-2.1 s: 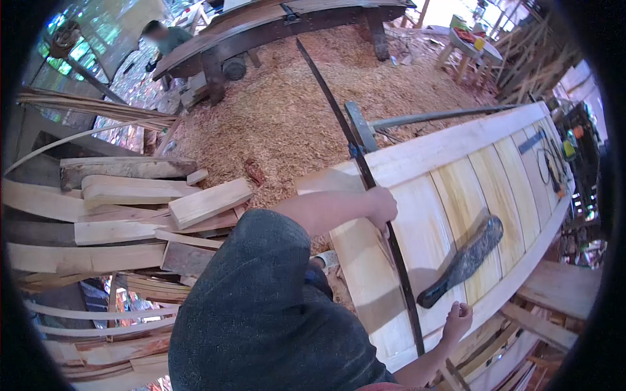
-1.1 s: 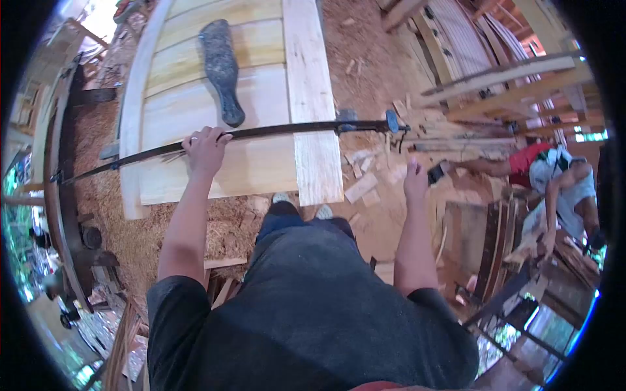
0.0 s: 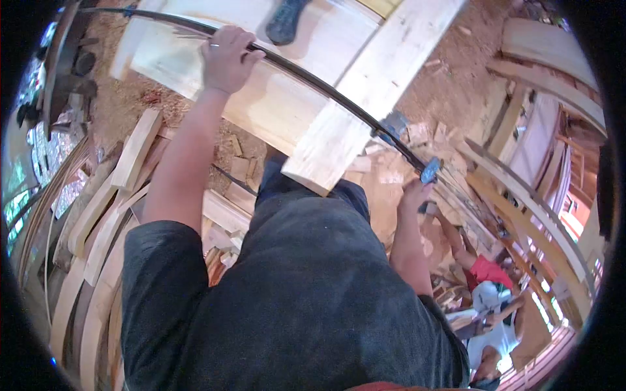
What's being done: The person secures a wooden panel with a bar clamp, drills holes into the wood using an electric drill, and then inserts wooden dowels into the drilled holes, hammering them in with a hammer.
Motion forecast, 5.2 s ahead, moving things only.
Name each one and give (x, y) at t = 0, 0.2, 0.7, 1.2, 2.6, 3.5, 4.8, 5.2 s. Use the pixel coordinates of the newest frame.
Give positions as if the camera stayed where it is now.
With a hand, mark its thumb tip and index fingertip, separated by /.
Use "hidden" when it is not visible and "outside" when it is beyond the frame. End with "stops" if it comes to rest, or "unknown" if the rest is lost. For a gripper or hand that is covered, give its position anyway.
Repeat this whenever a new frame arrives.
long black bar clamp with blue jaws: (284, 64) (268, 52) (274, 55) (286, 69) (274, 63) (290, 50) (222, 6) (222, 6)
dark paddle-shaped wooden mallet: (287, 18) (287, 18) (287, 18) (287, 18) (287, 18) (287, 18) (287, 18) outside
left hand: (262, 52)/(252, 38) (261, 55)/(249, 40) (258, 56)/(245, 41) (262, 53)/(249, 38) (432, 177)/(432, 167) (433, 172)/(432, 170) (110, 91)/(123, 91) (119, 66)/(134, 74)
right hand: (422, 173)/(419, 174) (424, 178)/(420, 176) (419, 175)/(411, 173) (423, 176)/(416, 186) (474, 176)/(480, 177) (454, 127)/(455, 122) (272, 17)/(310, 11) outside

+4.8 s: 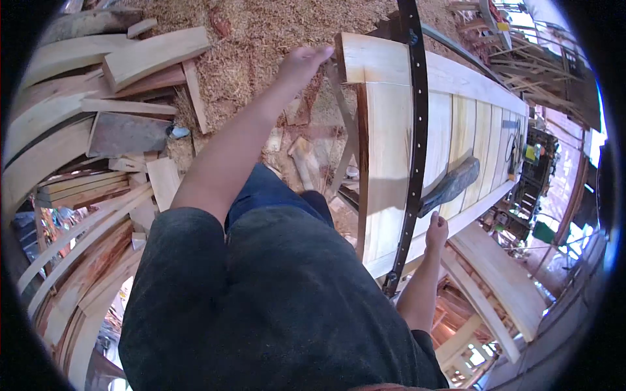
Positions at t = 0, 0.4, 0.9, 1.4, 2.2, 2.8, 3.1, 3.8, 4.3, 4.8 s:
dark paddle-shaped wooden mallet: (452, 186) (453, 183) (472, 184) (494, 30) hidden hidden hidden (493, 106) (413, 211) (415, 195)
left hand: (329, 50)/(320, 62) (358, 51)/(337, 64) (355, 52)/(335, 64) (363, 47)/(355, 53) (362, 52)/(348, 65) (359, 49)/(348, 65) (360, 56)/(349, 66) (362, 61)/(345, 68) (368, 61)/(346, 70) (358, 56)/(350, 67)
right hand: (435, 211)/(438, 218) (436, 185)/(436, 190) (458, 195)/(458, 194) (500, 56)/(511, 23) outside unknown

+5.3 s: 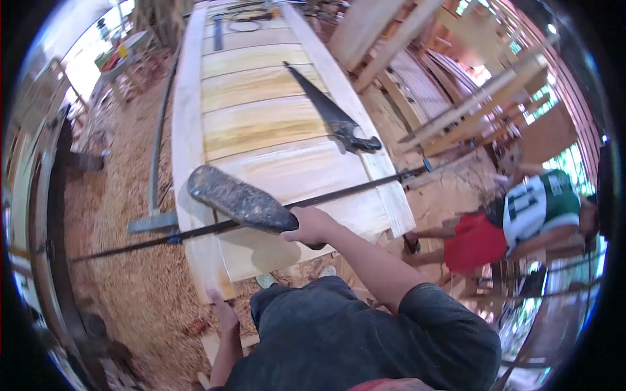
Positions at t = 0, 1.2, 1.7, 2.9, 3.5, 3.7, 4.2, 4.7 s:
long black bar clamp with blue jaws: (293, 206) (293, 206) (293, 206) (358, 203) (356, 193) (360, 193) (367, 203) (367, 205)
left hand: (211, 291)/(216, 287) (207, 289)/(219, 283) (190, 282)/(175, 297) (405, 177)/(406, 170) (404, 181)/(401, 171) stops
right hand: (285, 236)/(295, 220) (434, 223)/(430, 224) (428, 231)/(425, 236) (424, 168)/(418, 159) (426, 168)/(424, 160) (434, 171)/(426, 163) (428, 170)/(424, 161) (425, 167)/(425, 161)

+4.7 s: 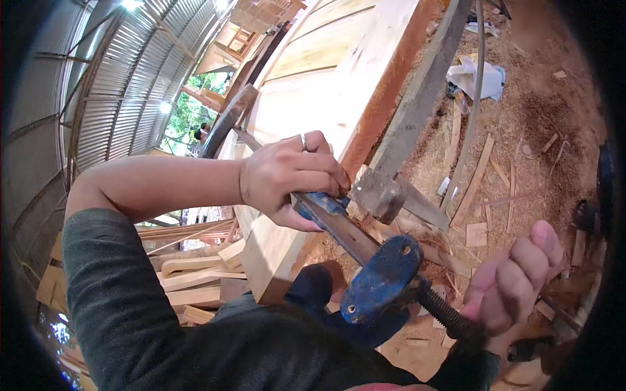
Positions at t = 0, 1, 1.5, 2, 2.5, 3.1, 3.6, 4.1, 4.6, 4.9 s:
long black bar clamp with blue jaws: (328, 215) (265, 149) stops
dark paddle-shaped wooden mallet: (230, 117) (230, 117) (227, 120) (171, 55) hidden hidden outside (178, 156) (203, 217) (230, 226)
left hand: (325, 223)/(331, 196) (226, 144)/(230, 115) (227, 139)/(235, 134) (144, 166)/(176, 113) (347, 67)/(330, 58) (340, 62)/(329, 53) (339, 64)/(328, 55) (298, 84)/(312, 79) (237, 147)/(231, 128) (229, 152)/(227, 133)
right hand: (460, 301)/(493, 288) (318, 377)/(344, 385) (188, 219)/(208, 231) (148, 107)/(172, 103) unknown

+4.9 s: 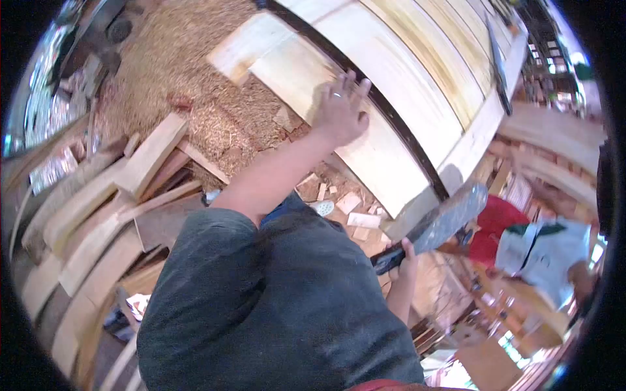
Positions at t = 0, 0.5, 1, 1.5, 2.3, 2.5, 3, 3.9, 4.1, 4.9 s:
dark paddle-shaped wooden mallet: (438, 225) (439, 223) (417, 289) (428, 308) (393, 272) (395, 281) (383, 291) (315, 245) (314, 248) (348, 255)
left hand: (365, 111)/(363, 77) (359, 102)/(346, 73) (382, 147)/(374, 114) (398, 170)/(399, 142) (395, 167)/(399, 142) (410, 182)/(422, 174) (425, 152)/(432, 138) (455, 131)/(447, 115) (456, 133)/(449, 116) (443, 158)/(445, 146)
right hand: (405, 241)/(401, 241) (407, 239)/(416, 232) (381, 304)/(393, 299) (402, 309)/(405, 308) (366, 292)/(383, 288) (372, 294)/(383, 290) (363, 301)/(372, 304) (311, 250)/(307, 250) (309, 251)/(305, 251) (346, 259)/(343, 261)

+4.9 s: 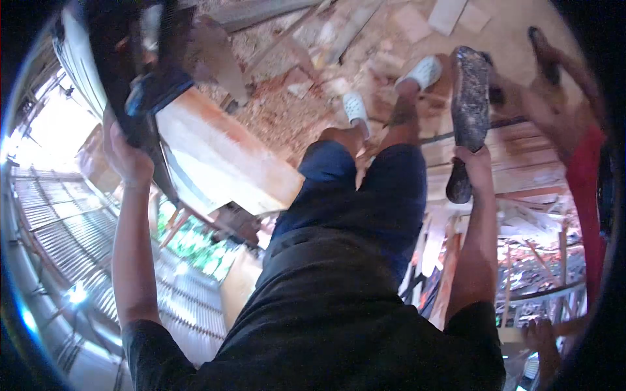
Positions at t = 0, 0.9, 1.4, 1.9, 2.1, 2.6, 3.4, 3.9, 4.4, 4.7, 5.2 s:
long black bar clamp with blue jaws: (137, 112) (137, 112) (137, 112) (137, 112) (137, 112) (168, 115) (240, 138) (204, 106) (164, 191) stops
dark paddle-shaped wooden mallet: (469, 115) outside hidden (87, 55) (88, 52) (88, 52) (88, 52) (88, 52) (88, 52) (88, 52) hidden
left hand: (119, 128)/(116, 107) (106, 151)/(109, 126) (107, 152)/(106, 135) (109, 146)/(108, 145) (109, 142)/(105, 142) (62, 117)/(52, 89) (131, 40)/(106, 36) (120, 16)/(95, 32) (166, 240)/(160, 241) (203, 209)/(210, 190) (204, 216)/(209, 193)
right hand: (459, 143)/(461, 146) outside unknown

